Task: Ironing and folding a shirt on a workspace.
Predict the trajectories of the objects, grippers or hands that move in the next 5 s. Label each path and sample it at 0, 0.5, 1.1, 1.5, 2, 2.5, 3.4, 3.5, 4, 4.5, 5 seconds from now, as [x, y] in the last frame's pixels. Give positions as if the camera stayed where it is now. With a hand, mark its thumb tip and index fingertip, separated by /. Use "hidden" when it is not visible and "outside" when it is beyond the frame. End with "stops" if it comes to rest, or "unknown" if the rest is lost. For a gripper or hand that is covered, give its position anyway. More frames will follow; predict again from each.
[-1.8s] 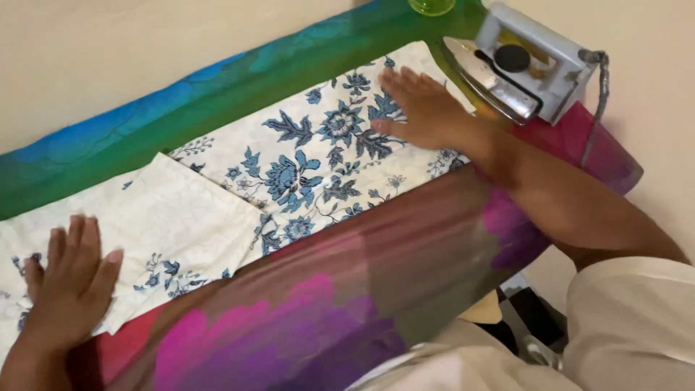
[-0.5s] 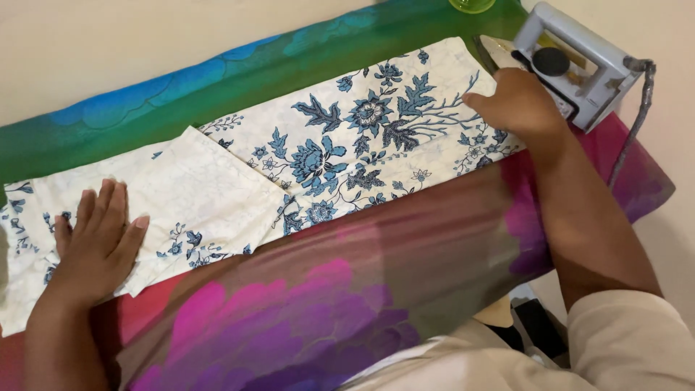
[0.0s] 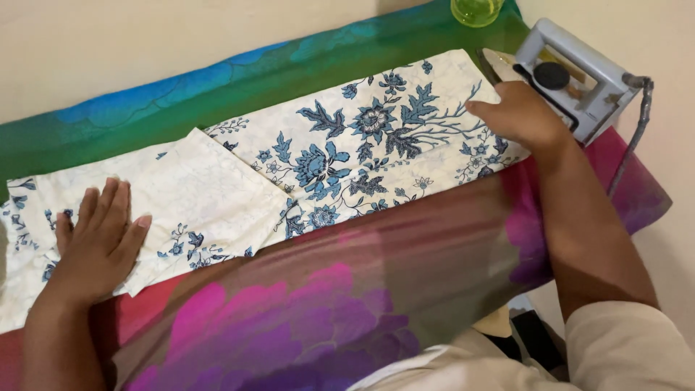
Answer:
white shirt with blue floral print: [264, 185] [267, 184] [242, 187] [216, 192] [200, 199] [200, 199] [193, 200] stops
left hand: [142, 220]/[126, 183] [142, 221]/[125, 184] [140, 219]/[123, 183] [138, 218]/[120, 181] [130, 211]/[105, 202] [289, 160]/[283, 168] [304, 172]/[293, 177] [296, 170]/[284, 173] [299, 165]/[289, 168] [297, 170]/[299, 144] [302, 167]/[279, 167]
right hand: [467, 104]/[491, 108] [473, 90]/[487, 111] [376, 90]/[387, 97] [339, 160]/[326, 136] [315, 113]/[333, 103] [328, 159]/[329, 142] [310, 138]/[307, 142] [307, 143]/[310, 153] [343, 149]/[342, 145] [364, 122]/[370, 90] [352, 152]/[371, 122]

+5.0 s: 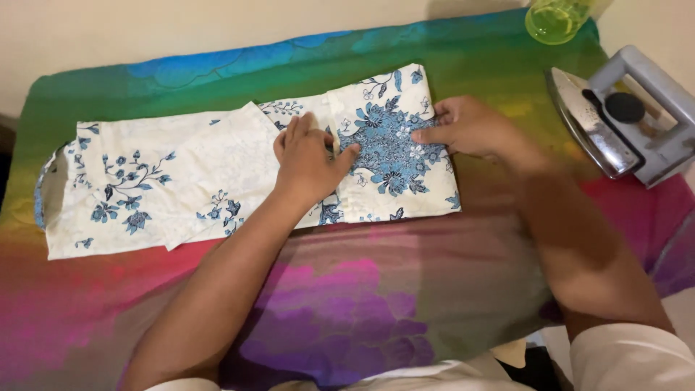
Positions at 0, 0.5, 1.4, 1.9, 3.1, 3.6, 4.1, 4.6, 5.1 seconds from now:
grey electric clothes iron: [628, 115] [625, 115] [475, 124] [470, 114] [409, 94] [443, 90] [430, 196] stops
left hand: [357, 150]/[334, 148] [361, 148]/[338, 172] [352, 146]/[323, 135] [395, 182]/[384, 137] [400, 194]/[408, 175] [349, 152]/[354, 127] [342, 153]/[346, 136] [342, 151]/[346, 134] [322, 142]/[318, 148]
right hand: [408, 142]/[427, 118] [568, 63]/[635, 63] [418, 99]/[452, 83] [414, 100]/[442, 83] [357, 81]/[382, 62] [392, 56]/[436, 58] [381, 210]/[416, 187] [388, 210]/[419, 186] [390, 217]/[422, 187]

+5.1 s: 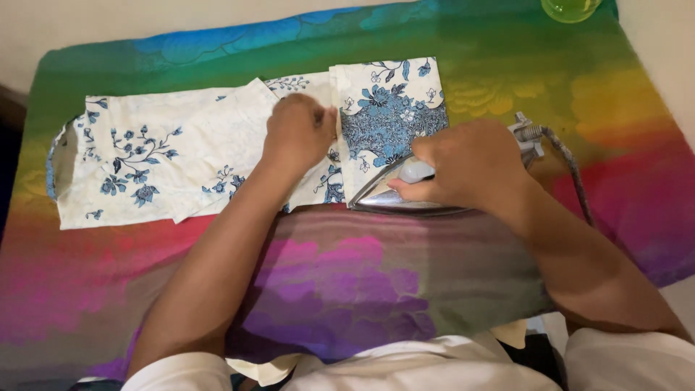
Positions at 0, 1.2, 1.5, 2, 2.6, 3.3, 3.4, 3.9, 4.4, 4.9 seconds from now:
white shirt with blue floral print: [261, 147] [264, 147] [263, 148] [262, 149] [254, 150] [256, 142] [259, 141] [246, 149] stops
grey electric clothes iron: [442, 177] [441, 179] [439, 180] [443, 179] [499, 129] [429, 69] [434, 58] [476, 84] [453, 183] [459, 201]
left hand: [333, 118]/[328, 125] [369, 136]/[349, 129] [369, 129]/[343, 125] [369, 123]/[348, 129] [338, 130]/[316, 142] [336, 125]/[312, 121] [335, 123]/[304, 98] [339, 117]/[335, 75] [339, 118]/[333, 87] [391, 123]/[367, 95]
right hand: [398, 197]/[432, 168] [395, 187]/[426, 172] [395, 192]/[429, 174] [401, 186]/[435, 168] [455, 110]/[496, 108] [369, 55]/[425, 40] [376, 38]/[430, 26] [413, 82]/[472, 59] [401, 200]/[456, 184] [414, 218]/[446, 182]

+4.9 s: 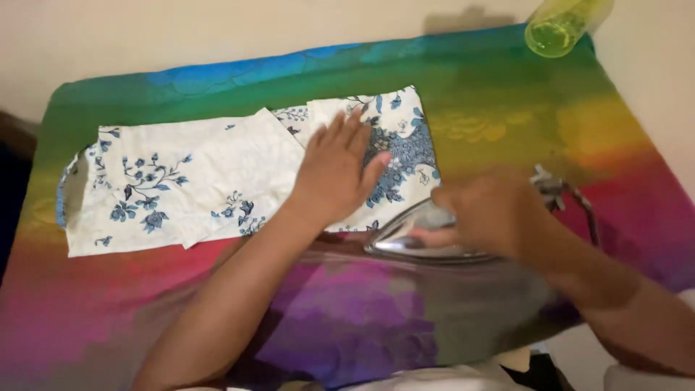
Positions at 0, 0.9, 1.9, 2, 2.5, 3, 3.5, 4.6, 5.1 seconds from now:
grey electric clothes iron: [458, 226] [453, 123] [440, 117] [408, 137] [413, 136] [415, 144] [413, 165] [551, 124] [558, 128]
left hand: [392, 156]/[368, 129] [360, 195]/[348, 151] [326, 162]/[320, 128] [326, 161]/[323, 122] [327, 155]/[325, 126] [319, 149]/[324, 124] stops
right hand: [417, 243]/[445, 208] [400, 84]/[439, 100] [385, 78]/[427, 81] [356, 124]/[386, 112] [370, 106]/[415, 105] [367, 116]/[412, 111] [384, 164]/[413, 145] [498, 86]/[552, 64] [393, 133]/[418, 155]

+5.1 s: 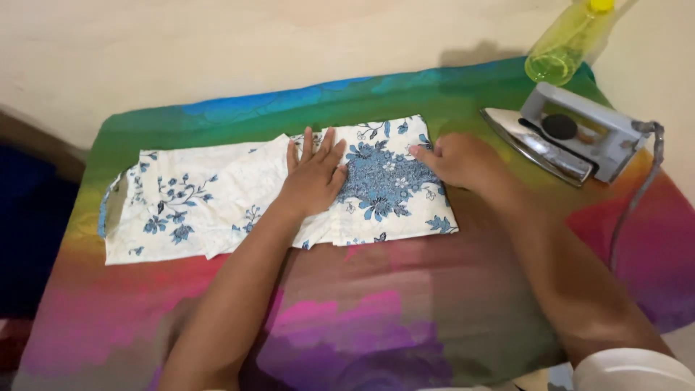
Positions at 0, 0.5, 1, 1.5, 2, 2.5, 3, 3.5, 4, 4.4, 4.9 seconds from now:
white shirt with blue floral print: [282, 193] [281, 195] [340, 179] [367, 184] [331, 188] [291, 181] [286, 186] [294, 186] [358, 175] stops
left hand: [344, 169]/[343, 144] [325, 154]/[325, 146] [291, 139]/[287, 128] [371, 122]/[380, 136] [339, 136]/[343, 143] [230, 168]/[216, 165] [213, 178]/[195, 175] [227, 174]/[212, 186] [273, 159]/[257, 153] [348, 165]/[325, 146] [343, 160]/[302, 143]
right hand: [413, 151]/[437, 171] [415, 172]/[435, 153] [471, 135]/[492, 100] [445, 115]/[466, 86] [373, 123]/[364, 109] [373, 150]/[373, 134] [332, 163]/[358, 156] [342, 168]/[362, 136] [413, 122]/[418, 98] [368, 172]/[369, 145] [360, 203]/[368, 145]

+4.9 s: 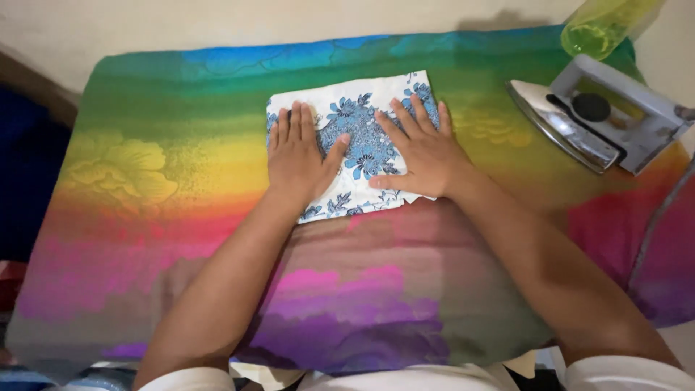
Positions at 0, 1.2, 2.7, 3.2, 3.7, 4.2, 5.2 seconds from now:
grey electric clothes iron: [595, 115] [390, 92] [495, 100] [486, 206] [348, 173] [371, 235] [532, 149]
left hand: [349, 134]/[306, 111] [422, 264]/[431, 196] [329, 143]/[323, 114] [291, 124]/[301, 102] [288, 126]/[297, 110] [284, 123]/[277, 95] [325, 135]/[310, 110]
right hand: [364, 181]/[378, 118] [341, 84]/[380, 75] [425, 84]/[463, 73] [434, 216]/[464, 192] [291, 165]/[335, 148] [322, 255]/[358, 232] [486, 102]/[530, 125]

